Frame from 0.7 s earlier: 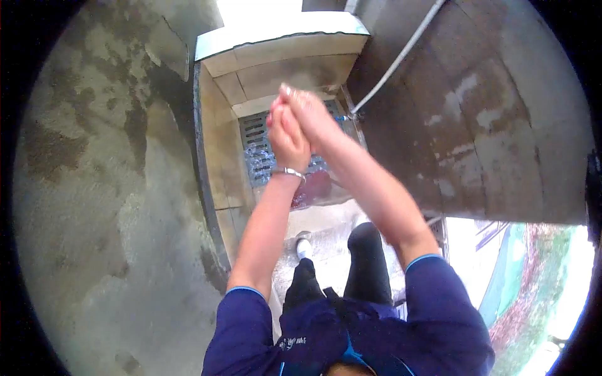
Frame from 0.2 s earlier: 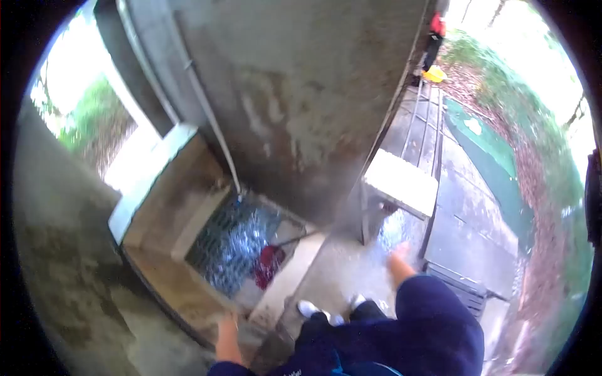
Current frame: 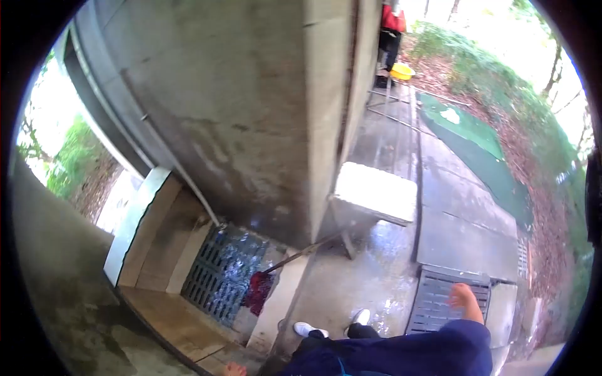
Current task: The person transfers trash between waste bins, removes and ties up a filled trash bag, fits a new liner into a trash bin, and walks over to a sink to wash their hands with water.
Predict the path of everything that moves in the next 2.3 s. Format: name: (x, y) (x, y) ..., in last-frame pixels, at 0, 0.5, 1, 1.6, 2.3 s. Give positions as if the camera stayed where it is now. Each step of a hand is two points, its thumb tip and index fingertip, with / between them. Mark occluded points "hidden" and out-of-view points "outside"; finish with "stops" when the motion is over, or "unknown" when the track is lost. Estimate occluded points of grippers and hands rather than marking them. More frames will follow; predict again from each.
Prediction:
left hand: (248, 355)/(240, 351) (355, 267)/(355, 259) (347, 274)/(342, 273) (420, 182)/(417, 180) (438, 219)/(436, 223)
right hand: (451, 291)/(452, 289) (446, 312)/(446, 312) (491, 314)/(490, 314) (478, 289)/(477, 290) (497, 196)/(495, 199)

